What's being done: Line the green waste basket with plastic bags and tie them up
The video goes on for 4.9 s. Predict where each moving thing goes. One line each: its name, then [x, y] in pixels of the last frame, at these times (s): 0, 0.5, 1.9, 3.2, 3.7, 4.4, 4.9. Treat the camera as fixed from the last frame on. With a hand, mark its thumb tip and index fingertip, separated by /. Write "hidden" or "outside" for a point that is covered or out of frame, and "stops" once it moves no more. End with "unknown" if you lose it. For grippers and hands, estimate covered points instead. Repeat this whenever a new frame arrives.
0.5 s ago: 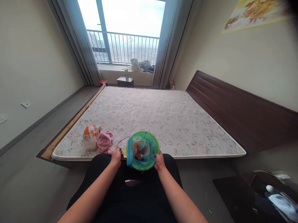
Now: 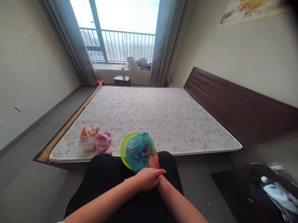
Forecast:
blue drawstring trash bag: [140, 151] [148, 143] [146, 139] [144, 140] [146, 143] stops
left hand: [160, 179]/[167, 173] [129, 143]/[128, 133] [124, 136]/[127, 136] [148, 136]/[141, 148] [143, 144]/[146, 143] [153, 154]/[153, 156] [147, 144]/[147, 149]
right hand: [149, 152]/[150, 147] [156, 147]/[160, 144] [165, 132]/[165, 128] [147, 140]/[148, 142] [154, 133]/[153, 138] [158, 129]/[160, 124] [152, 141]/[150, 140]

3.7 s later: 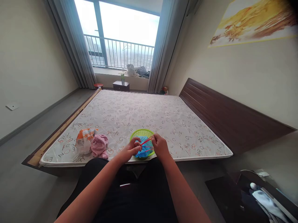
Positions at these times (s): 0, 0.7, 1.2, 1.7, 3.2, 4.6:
blue drawstring trash bag: [144, 147] [142, 146] [144, 147] [142, 147] [143, 148] [145, 137]
left hand: [143, 147]/[144, 146] [151, 157]/[150, 160] [145, 147]/[145, 153] [145, 148]/[145, 149] [136, 145]/[140, 144] [131, 161]/[128, 154]
right hand: [152, 137]/[152, 142] [157, 133]/[158, 128] [150, 144]/[148, 144] [143, 158]/[142, 160] [150, 141]/[150, 145] [139, 116]/[142, 119]

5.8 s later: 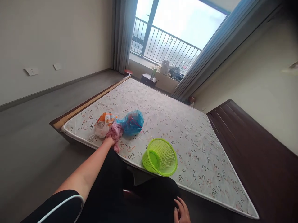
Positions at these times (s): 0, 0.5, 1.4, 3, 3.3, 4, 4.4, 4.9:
green plastic waste basket: [160, 158] [160, 158] [160, 158] [158, 171] [151, 172] [156, 176] [156, 173] [153, 173]
pink cloth: [115, 134] [134, 134] hidden [157, 163] [150, 160] [148, 163] stops
left hand: [119, 139]/[115, 136] [135, 131]/[132, 126] unknown
right hand: [176, 207]/[173, 201] [175, 200]/[171, 196] [179, 202]/[175, 197] [151, 171]/[148, 168] [147, 165]/[144, 162] [151, 162]/[152, 156] [146, 164]/[148, 159] unknown

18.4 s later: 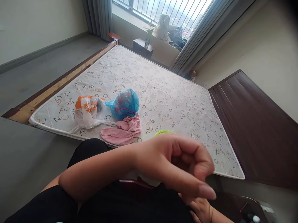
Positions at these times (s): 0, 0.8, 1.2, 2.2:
green plastic waste basket: [162, 133] [162, 133] [162, 133] [180, 132]
left hand: [235, 219]/[200, 181] [148, 112]/[145, 113] [143, 106]/[141, 108] [143, 106]/[138, 108]

